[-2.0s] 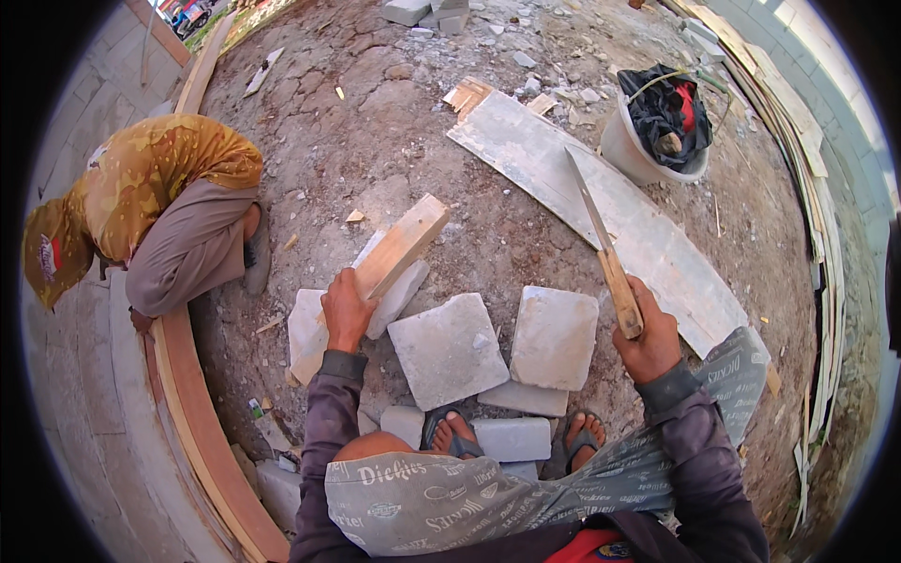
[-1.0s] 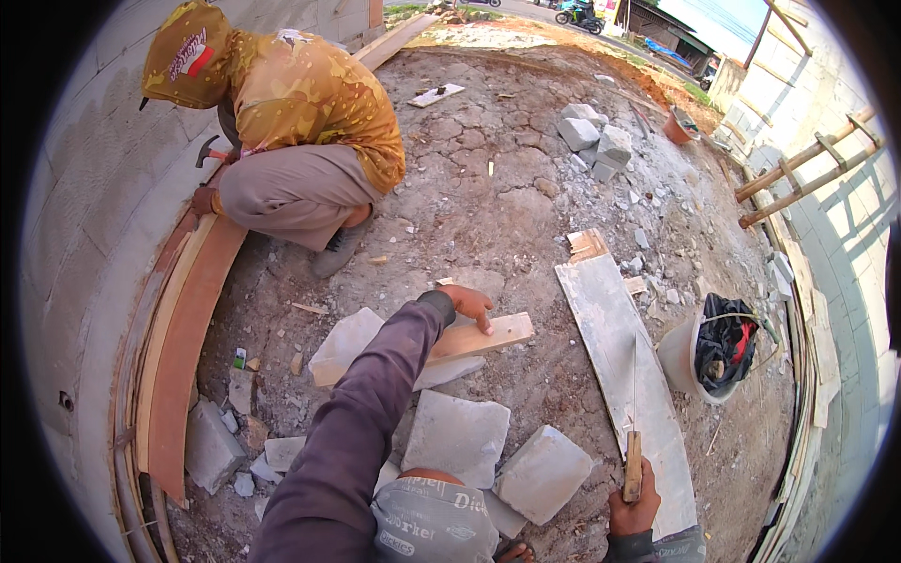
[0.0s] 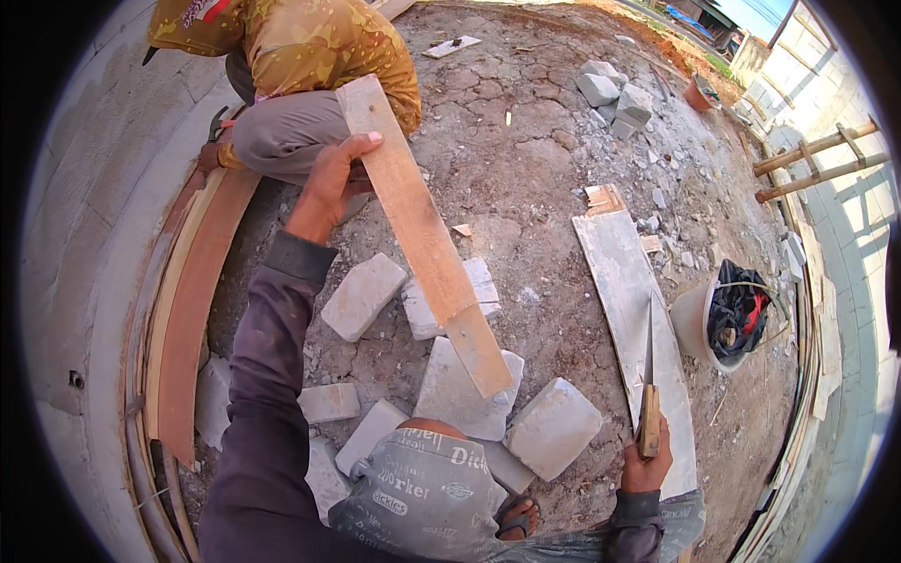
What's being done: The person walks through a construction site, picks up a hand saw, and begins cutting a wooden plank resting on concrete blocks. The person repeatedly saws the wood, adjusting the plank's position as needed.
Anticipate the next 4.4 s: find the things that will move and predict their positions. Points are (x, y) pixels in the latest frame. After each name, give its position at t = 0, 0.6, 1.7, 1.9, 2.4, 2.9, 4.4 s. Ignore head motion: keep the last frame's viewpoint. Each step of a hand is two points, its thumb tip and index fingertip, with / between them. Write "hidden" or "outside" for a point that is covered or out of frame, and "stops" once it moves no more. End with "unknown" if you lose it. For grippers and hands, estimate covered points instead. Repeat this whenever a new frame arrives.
hand saw with wooden handle: (649, 377) (556, 336) (507, 352) (516, 343) (505, 339) (499, 343) (500, 325)
longer thin wooden plank: (453, 312) (450, 276) (454, 273) (454, 278) (450, 276) (446, 277) (428, 286)
shorter wooden plank: (405, 201) (396, 279) (351, 285) (339, 287) (320, 301) (329, 310) (373, 379)
left hand: (373, 142)/(378, 148) (354, 277)/(354, 283) (439, 292)/(431, 265) (436, 294)/(426, 267) (430, 297)/(422, 270) (430, 301)/(426, 273) (419, 380)/(413, 353)
right hand: (634, 448)/(660, 413) (564, 435)/(580, 402) (522, 430)/(539, 394) (526, 430)/(544, 392) (517, 423)/(534, 385) (520, 434)/(534, 397) (524, 408)/(535, 373)

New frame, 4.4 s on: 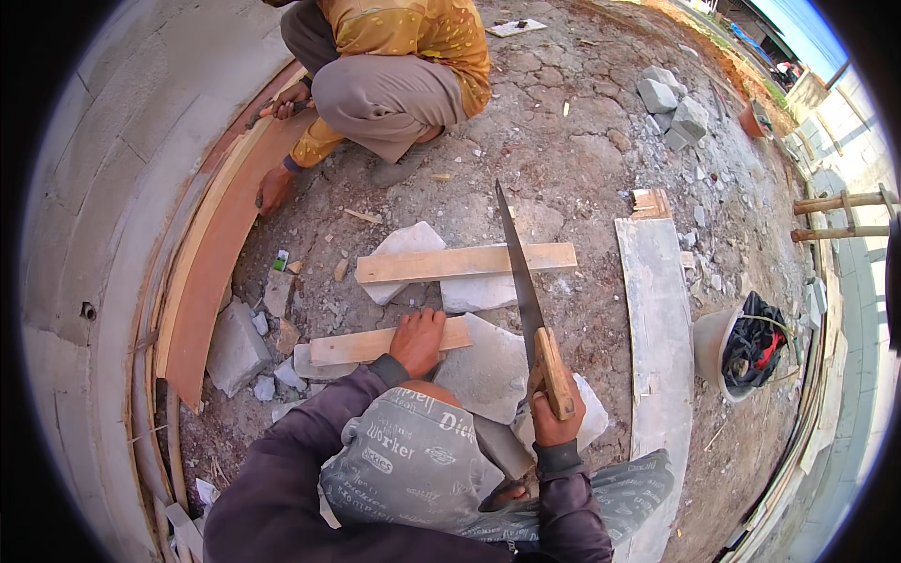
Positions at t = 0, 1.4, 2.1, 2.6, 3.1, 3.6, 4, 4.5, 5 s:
hand saw with wooden handle: (532, 312) (556, 304) (556, 315) (592, 303) (590, 320) (571, 322) (581, 368) (561, 272) (585, 371)
longer thin wooden plank: (466, 262) (495, 265) (492, 263) (493, 264) (505, 266) stops
left hand: (442, 352)/(440, 325) (506, 283)/(503, 250) (510, 248)/(480, 249) (517, 259)/(491, 245) (527, 275)/(513, 249) (533, 251)/(505, 248) stops
right hand: (540, 397)/(557, 365) (558, 398)/(573, 366) (551, 398)/(572, 365) (600, 397)/(619, 360) (595, 409)/(615, 376) (577, 404)/(596, 370) (595, 467)/(616, 430) (572, 357)/(586, 321) (595, 474)/(609, 438)

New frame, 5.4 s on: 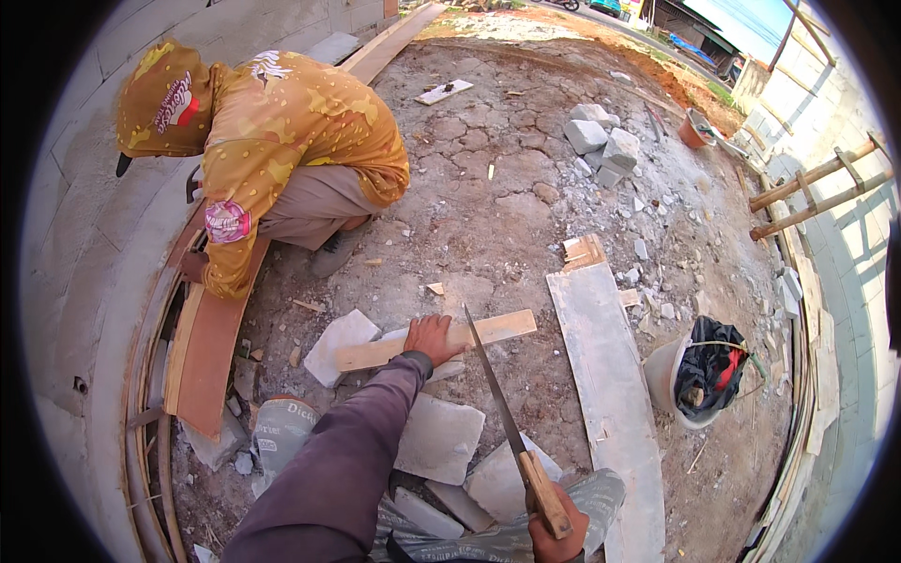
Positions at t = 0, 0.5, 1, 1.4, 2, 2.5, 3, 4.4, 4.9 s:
hand saw with wooden handle: (511, 426) (517, 437) (483, 350) (489, 365) (484, 340) (499, 356) (501, 377) (489, 368) (481, 341)
right hand: (534, 517)/(544, 486) (542, 529)/(556, 495) (502, 426)/(512, 392) (514, 438)/(521, 404) (507, 408)/(512, 381) (528, 434)/(538, 415) (534, 461)/(538, 440) (512, 448)/(522, 414) (507, 419)/(514, 389)

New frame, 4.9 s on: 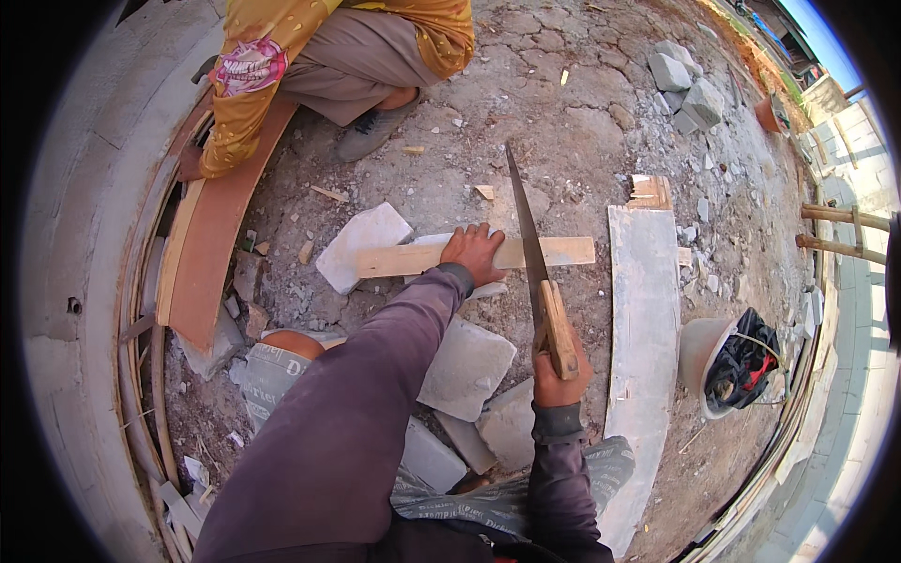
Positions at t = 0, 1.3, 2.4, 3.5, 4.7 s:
hand saw with wooden handle: (536, 267) (552, 376) (546, 361) (552, 359) (553, 364)
right hand: (547, 366)/(562, 332) (557, 477)/(573, 444) (548, 454)/(561, 428) (553, 464)/(569, 438) (565, 463)/(575, 435)

